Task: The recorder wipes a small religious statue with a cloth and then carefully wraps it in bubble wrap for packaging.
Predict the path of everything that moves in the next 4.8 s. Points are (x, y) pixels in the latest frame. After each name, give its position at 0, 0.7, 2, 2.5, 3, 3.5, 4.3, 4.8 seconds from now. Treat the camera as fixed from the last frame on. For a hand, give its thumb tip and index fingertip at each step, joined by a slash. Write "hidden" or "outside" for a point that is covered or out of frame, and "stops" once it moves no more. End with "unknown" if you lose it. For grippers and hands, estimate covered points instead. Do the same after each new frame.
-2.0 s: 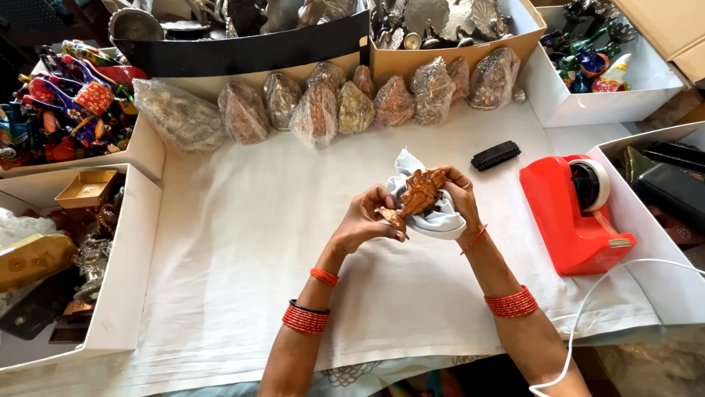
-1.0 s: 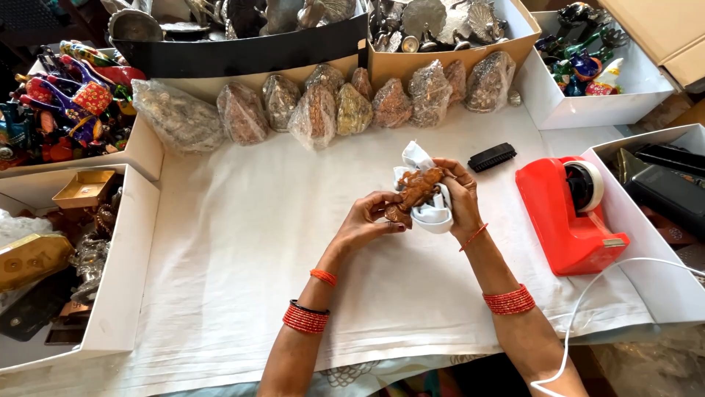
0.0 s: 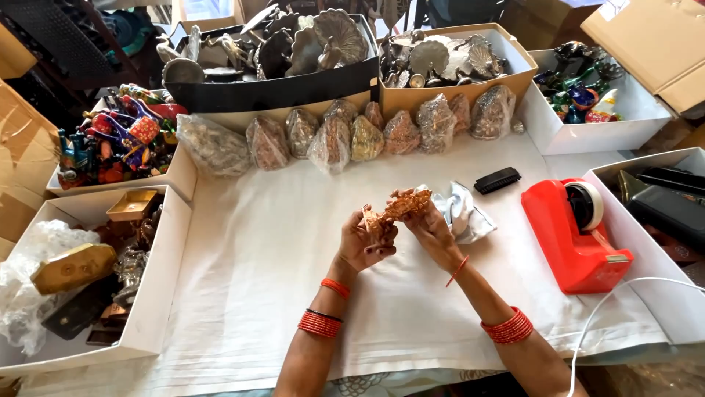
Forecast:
small copper deity statue: (397, 210) (390, 221) (390, 218) (392, 213) (391, 212) (394, 214) (361, 205) (355, 198)
left hand: (366, 205)/(387, 220) (388, 213)/(391, 201) (379, 206)/(385, 210) (377, 207)/(383, 205) (376, 207)/(382, 204) (379, 208)/(385, 206) (346, 203)/(346, 191) (347, 200)/(337, 185)
right hand: (404, 216)/(402, 192) (413, 214)/(403, 195) (430, 349)/(416, 340) (693, 396)/outside unknown

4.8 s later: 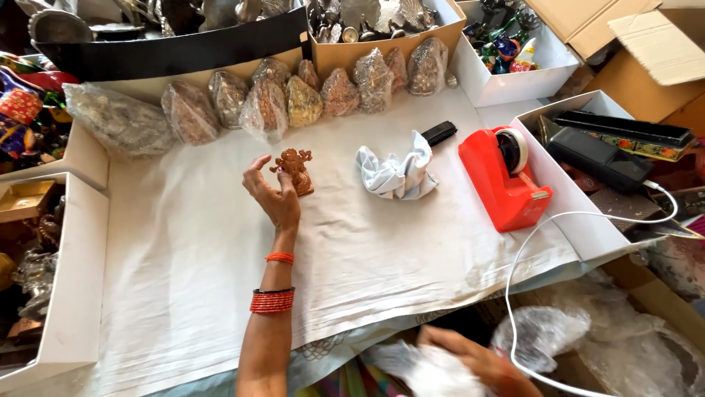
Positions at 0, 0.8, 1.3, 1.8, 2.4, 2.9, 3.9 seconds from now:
clear bubble wrap sheet: (427, 369) (321, 159) (319, 157) (347, 170) (348, 173) (338, 161) (341, 165)
crumpled bubble wrap piece: (539, 334) (539, 334) (539, 334) (487, 330) hidden hidden hidden
left hand: (282, 172)/(268, 157) (327, 192)/(306, 150) (313, 194)/(317, 149) (338, 206)/(335, 150) (337, 206)/(337, 154) (323, 192)/(338, 158) (335, 177)/(325, 152)
right hand: (449, 354)/(442, 350) (373, 178)/(371, 176) (382, 245)/(381, 231) (504, 332)/(487, 311) (579, 289)/(576, 277) (448, 346)/(433, 323) (362, 175)/(357, 167)

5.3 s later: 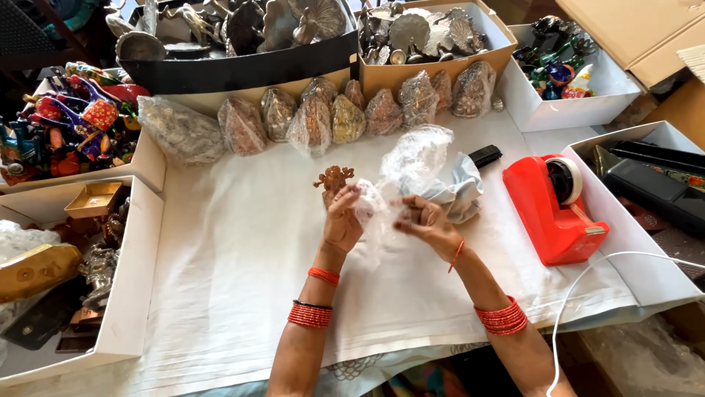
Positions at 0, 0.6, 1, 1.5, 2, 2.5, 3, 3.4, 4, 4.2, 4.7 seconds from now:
clear bubble wrap sheet: (400, 185) (413, 179) (394, 171) (399, 186) (385, 173) (383, 177) (392, 181) stops
left hand: (358, 194)/(361, 187) (389, 212)/(397, 191) (394, 216)/(398, 198) (390, 210)/(391, 200) (393, 215)/(397, 205) (396, 218)/(396, 207) (363, 196)/(368, 192) (407, 217)/(389, 188) (388, 198)/(389, 201) (391, 200)/(392, 203) (402, 210)/(395, 203)
right hand: (400, 223)/(397, 201) (447, 191)/(448, 179) (406, 209)/(402, 191) (415, 203)/(417, 195) (408, 210)/(404, 199) (412, 205)/(411, 203) (456, 184)/(454, 183) (437, 194)/(439, 187) (409, 211)/(418, 189) (408, 210)/(416, 189) (419, 201)/(421, 196)

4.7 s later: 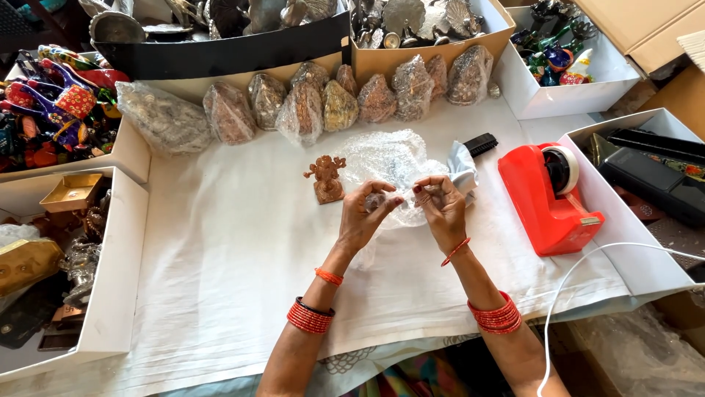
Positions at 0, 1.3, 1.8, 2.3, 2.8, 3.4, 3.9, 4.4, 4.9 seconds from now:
clear bubble wrap sheet: (388, 172) (387, 170) (386, 170) (386, 172) (383, 172) (384, 160) (379, 163) (380, 165) (364, 161)
left hand: (399, 199)/(393, 192) (396, 197)/(397, 194) (396, 196)/(397, 192) (397, 194)/(392, 194) (358, 179)/(357, 182) (398, 194)/(386, 172) (414, 215)/(402, 205) (401, 211)/(395, 204) (394, 210)/(388, 204)
right hand: (416, 190)/(418, 185) (408, 194)/(405, 186) (410, 194)/(405, 187) (421, 184)/(414, 185) (408, 196)/(408, 178) (413, 192)/(414, 176) (423, 186)/(424, 184) (429, 184)/(433, 172) (427, 184)/(421, 177)

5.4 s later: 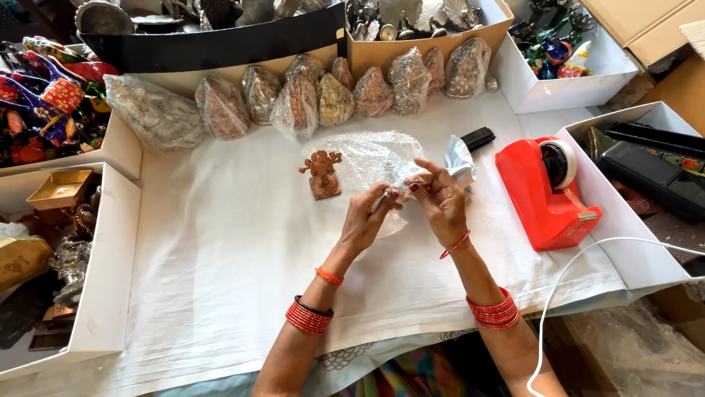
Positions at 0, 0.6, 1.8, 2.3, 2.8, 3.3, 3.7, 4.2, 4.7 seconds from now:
clear bubble wrap sheet: (374, 165) (375, 163) (366, 163) (364, 159) stops
left hand: (396, 197)/(399, 191) (385, 180)/(388, 192) (384, 189)/(386, 190) (385, 188)/(387, 190) (361, 175)/(367, 179) (395, 203)/(386, 195) (396, 204)/(388, 198) (398, 208)/(389, 200) (390, 198)/(389, 194)
right hand: (413, 186)/(417, 162) (405, 197)/(403, 197) (397, 198)/(409, 170) (399, 200)/(396, 187) (443, 185)/(442, 185) (411, 190)/(401, 187) (404, 197)/(399, 199) stops

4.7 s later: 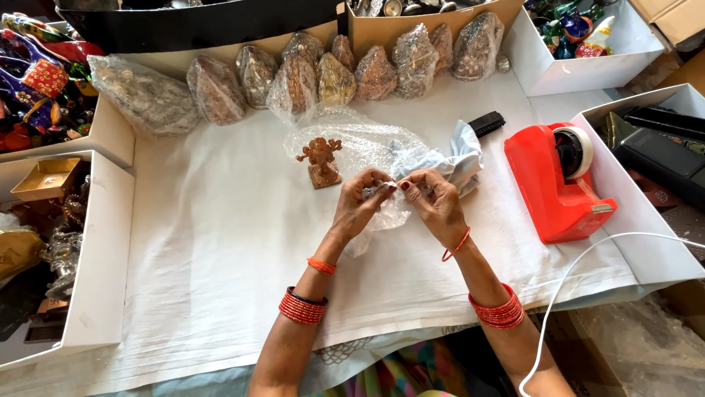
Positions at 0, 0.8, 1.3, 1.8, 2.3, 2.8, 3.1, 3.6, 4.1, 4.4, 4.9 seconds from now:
clear bubble wrap sheet: (362, 151) (365, 149) (368, 147) (372, 153) (379, 159) (387, 159) (386, 159) (386, 157) (380, 156) (380, 153) (386, 155)
left hand: (394, 189)/(392, 184) (387, 180)/(383, 177) (389, 179)/(390, 173) (383, 173)/(382, 175) (394, 187)/(390, 176) (391, 193)/(389, 185) (389, 191)/(388, 183) (371, 198)/(384, 185) (385, 193)/(387, 186) (387, 192)/(388, 185) (376, 201)/(395, 187)
right hand: (405, 185)/(403, 186) (420, 181)/(405, 171) (390, 203)/(392, 193) (395, 193)/(403, 188) (407, 192)/(407, 191) (397, 200)/(399, 194) (398, 201)/(402, 195) (401, 196)/(402, 193) (403, 196)/(402, 192) (404, 196)/(403, 194) (408, 193)/(404, 187)

